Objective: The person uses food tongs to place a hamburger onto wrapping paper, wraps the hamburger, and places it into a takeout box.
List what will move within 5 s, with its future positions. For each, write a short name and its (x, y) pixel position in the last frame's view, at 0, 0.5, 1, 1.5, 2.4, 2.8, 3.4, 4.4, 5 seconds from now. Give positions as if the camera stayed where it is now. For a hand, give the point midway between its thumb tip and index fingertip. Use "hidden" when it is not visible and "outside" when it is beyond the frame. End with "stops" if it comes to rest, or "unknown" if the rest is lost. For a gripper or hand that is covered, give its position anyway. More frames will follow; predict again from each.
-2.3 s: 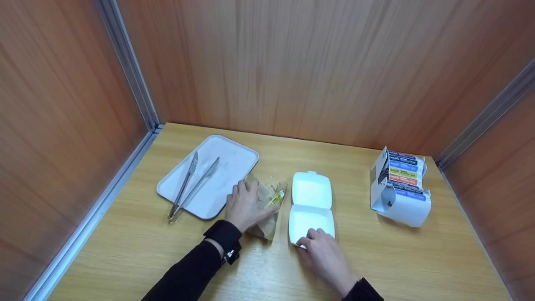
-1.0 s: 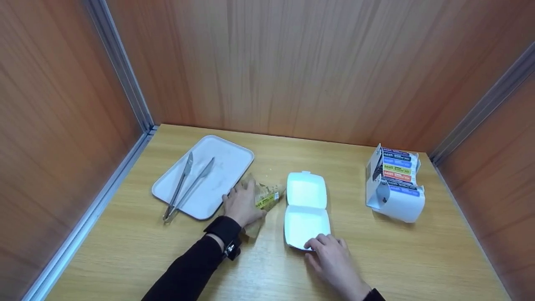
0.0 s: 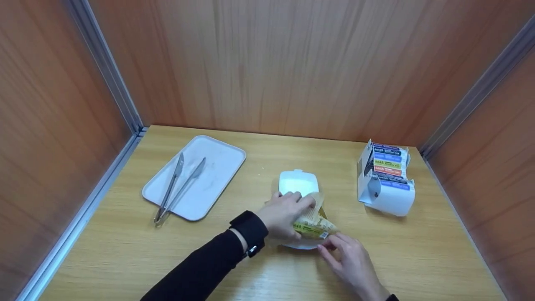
hamburger wrapped in brown paper: (304, 220) (302, 224) (299, 226) (299, 226) (300, 229) (301, 230) (300, 231) (290, 229) (290, 228)
left hand: (303, 223) (303, 228) (298, 231) (299, 231) (299, 232) (299, 233) (302, 233) (268, 240) (276, 239)
right hand: (316, 248) (325, 242) (316, 239) (309, 241) (313, 209) (313, 218) (308, 215) (305, 219) (305, 220)

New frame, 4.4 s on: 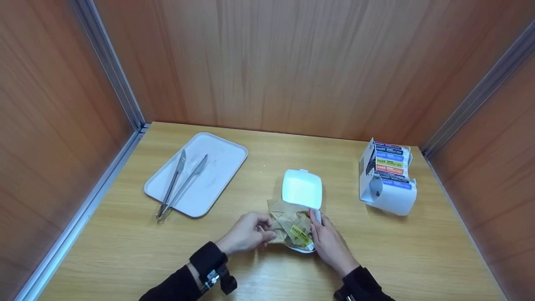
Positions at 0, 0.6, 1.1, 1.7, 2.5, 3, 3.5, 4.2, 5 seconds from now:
left hand: (270, 237) (278, 237) (275, 235) (276, 236) (274, 211) (278, 216) (277, 217) (270, 229) (273, 234)
right hand: (307, 217) (306, 218) (309, 218) (287, 216) (289, 220) (288, 222) (288, 224) stops

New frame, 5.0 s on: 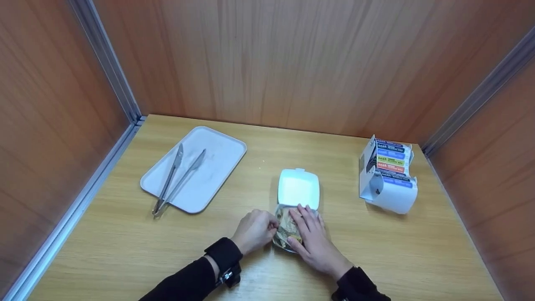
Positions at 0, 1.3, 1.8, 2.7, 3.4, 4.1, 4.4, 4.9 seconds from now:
hamburger wrapped in brown paper: (289, 228) (288, 228) (287, 229) (291, 228) (287, 219) (287, 217) (288, 216) (285, 220)
white and green clamshell takeout box: (298, 210) (283, 211) (282, 210) (295, 210) (283, 200) (283, 199) (284, 200) (283, 207)
left hand: (271, 232) (278, 220) (279, 223) (281, 227) (280, 221) (282, 219) (281, 217) (273, 215)
right hand: (286, 224) (298, 221) (295, 225) (299, 240) (297, 216) (300, 183) (297, 180) (294, 195)

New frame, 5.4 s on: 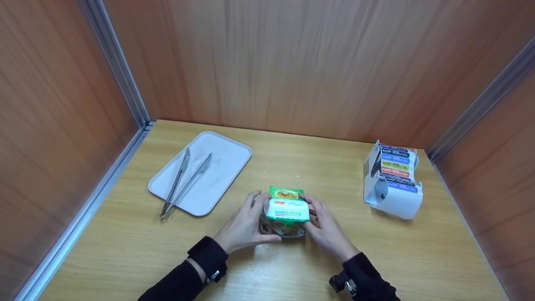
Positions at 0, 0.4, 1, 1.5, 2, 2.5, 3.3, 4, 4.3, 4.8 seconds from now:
white and green clamshell takeout box: (286, 212) (288, 213) (289, 215) (289, 215) (291, 217) (293, 208) (308, 211) (308, 210) (303, 207) (303, 209)
left hand: (272, 217) (278, 219) (277, 221) (277, 221) (282, 225) (284, 213) (299, 201) stops
right hand: (295, 206) (296, 216) (297, 223) (297, 225) (297, 226) (305, 216) (315, 207) (316, 207) (308, 210) (309, 210)

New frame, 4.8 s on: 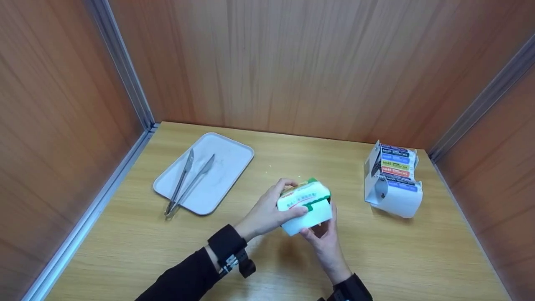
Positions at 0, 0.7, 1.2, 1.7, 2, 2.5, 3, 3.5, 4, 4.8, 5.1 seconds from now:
white and green clamshell takeout box: (304, 207) (307, 201) (306, 212) (306, 215) (309, 218) (307, 215) (308, 214) (307, 216) (309, 214) (308, 214) (305, 211)
left hand: (299, 195) (300, 198) (300, 207) (302, 213) (303, 216) (301, 212) (300, 209) (300, 210) (301, 209) (299, 208) (297, 206)
right hand: (310, 208) (315, 203) (306, 203) (304, 207) (305, 208) (305, 214) (308, 214) (307, 220) (313, 214) (316, 218) (317, 220)

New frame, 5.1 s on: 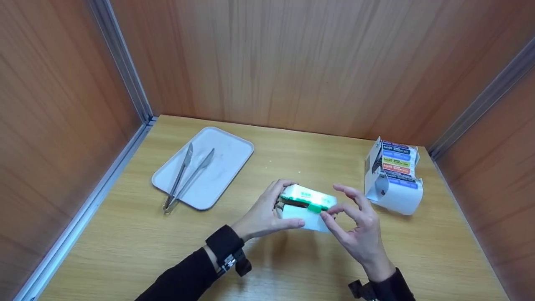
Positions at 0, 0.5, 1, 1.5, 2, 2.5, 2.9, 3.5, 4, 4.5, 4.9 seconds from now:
right hand: (319, 217) (312, 223) (310, 218) (315, 207) (314, 206) (314, 207) (312, 210) (308, 218) (302, 222) (298, 220) (298, 217)

